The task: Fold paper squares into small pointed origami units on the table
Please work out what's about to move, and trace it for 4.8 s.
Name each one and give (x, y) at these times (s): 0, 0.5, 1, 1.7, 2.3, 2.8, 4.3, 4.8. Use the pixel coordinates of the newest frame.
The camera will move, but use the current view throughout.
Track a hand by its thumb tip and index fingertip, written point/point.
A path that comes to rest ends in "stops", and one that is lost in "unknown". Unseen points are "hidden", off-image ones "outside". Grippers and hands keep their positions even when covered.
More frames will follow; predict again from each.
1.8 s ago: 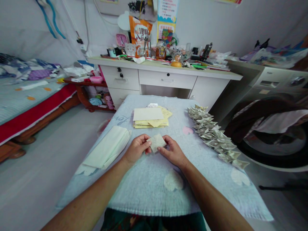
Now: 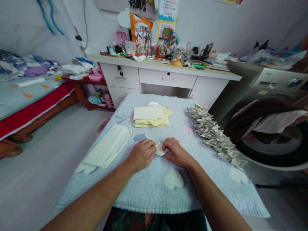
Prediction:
left hand: (153, 153)/(155, 154) (155, 153)/(155, 156) (154, 150)/(154, 151) (153, 149)/(152, 151) (154, 148)/(152, 151) (153, 149)/(151, 151) (154, 149)/(161, 147) (155, 149)/(161, 147)
right hand: (167, 154)/(164, 152) (163, 155)/(161, 151) (162, 148)/(163, 149) (164, 147)/(166, 150) (165, 146)/(167, 149) (165, 146)/(167, 149) (171, 143)/(170, 141) (159, 147)/(164, 135)

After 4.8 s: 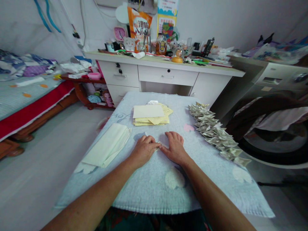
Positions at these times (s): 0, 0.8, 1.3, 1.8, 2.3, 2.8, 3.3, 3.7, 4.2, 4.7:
small folded pale paper piece: (159, 146) (158, 147) (159, 146) (160, 146) (160, 146) (156, 145) (156, 146) (157, 151) (154, 153) (154, 152)
left hand: (155, 148)/(161, 146) (151, 142)/(154, 138) (157, 150)/(160, 146) (156, 150)/(159, 149) (155, 151)/(159, 148) (153, 150)/(156, 146) (155, 145)/(155, 141) (156, 145)/(157, 145) (157, 145)/(159, 148) (159, 147)/(159, 149)
right hand: (160, 146)/(165, 134) (160, 149)/(163, 129) (159, 147)/(165, 128) (165, 147)/(169, 128) (166, 147)/(164, 135) (160, 147)/(158, 146) (159, 146)/(158, 149) (160, 143)/(159, 147) (159, 145)/(161, 144) (160, 146)/(162, 145)

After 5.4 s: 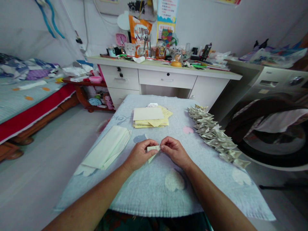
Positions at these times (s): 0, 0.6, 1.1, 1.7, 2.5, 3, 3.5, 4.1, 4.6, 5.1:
small folded pale paper piece: (154, 152) (154, 151) (155, 151) (156, 148) (155, 149) (157, 148) (155, 147) (155, 146) (157, 142) (156, 143)
left hand: (157, 151)/(158, 146) (158, 149)/(158, 148) (158, 149)/(158, 147) (158, 151)/(156, 151) (159, 153)/(155, 153) (157, 147)/(154, 152) (157, 151)/(154, 150) (159, 150)/(156, 149) (157, 150)/(157, 134) (157, 146)/(159, 139)
right hand: (161, 146)/(162, 148) (159, 150)/(161, 148) (159, 149)/(162, 151) (159, 151)/(161, 149) (159, 150)/(161, 152) (158, 151)/(161, 152) (163, 146)/(165, 151) (160, 148)/(162, 144) (165, 142)/(166, 142) (157, 150)/(159, 147)

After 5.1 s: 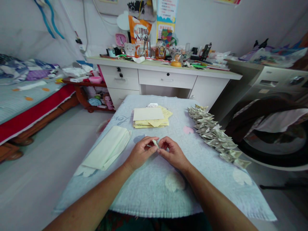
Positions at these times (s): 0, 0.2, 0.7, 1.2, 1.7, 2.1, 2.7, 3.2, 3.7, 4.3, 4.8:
small folded pale paper piece: (156, 144) (156, 144) (157, 145) (158, 144) (157, 145) (156, 145) (156, 147) (157, 149) (158, 149) (157, 148) (159, 151)
left hand: (157, 147)/(159, 139) (157, 147)/(159, 139) (158, 151)/(155, 138) (156, 150)/(156, 141) (154, 146)/(155, 142) (156, 146)/(152, 136) (159, 150)/(157, 149) (159, 153)/(156, 154) (161, 154)/(157, 154) (156, 146)/(157, 144) (155, 154)/(160, 147)
right hand: (157, 151)/(160, 147) (158, 150)/(160, 148) (158, 151)/(159, 149) (162, 149)/(161, 145) (164, 147)/(160, 144) (162, 150)/(159, 146) (160, 146)/(161, 148) (160, 145)/(160, 149) (160, 145)/(161, 149) (164, 154)/(161, 146) (167, 153)/(163, 149)

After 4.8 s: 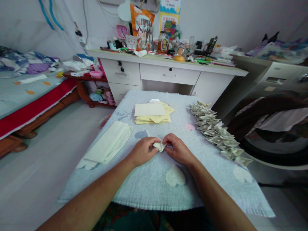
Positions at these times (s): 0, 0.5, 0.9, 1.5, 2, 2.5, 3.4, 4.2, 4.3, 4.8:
left hand: (156, 149)/(161, 143) (157, 150)/(159, 148) (157, 149)/(159, 148) (156, 148)/(160, 148) (156, 148)/(158, 150) (156, 145)/(155, 147) (156, 144)/(154, 146) (155, 145)/(154, 143) stops
right hand: (168, 148)/(164, 145) (168, 149)/(163, 149) (165, 148)/(161, 150) (165, 147)/(161, 149) (164, 146)/(162, 149) (164, 145)/(164, 146) (164, 143)/(166, 146) (164, 144)/(166, 146) (164, 144)/(165, 144) (161, 144)/(164, 144)

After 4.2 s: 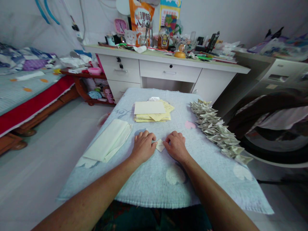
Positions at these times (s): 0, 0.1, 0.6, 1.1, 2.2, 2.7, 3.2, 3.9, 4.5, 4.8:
right hand: (164, 142)/(167, 144) (165, 142)/(166, 143) (161, 142)/(164, 142) (161, 142)/(162, 140) (163, 141)/(164, 145) (163, 140)/(164, 144) (160, 142)/(163, 146) (159, 142)/(163, 146) (159, 145)/(161, 146) (158, 148)/(158, 146)

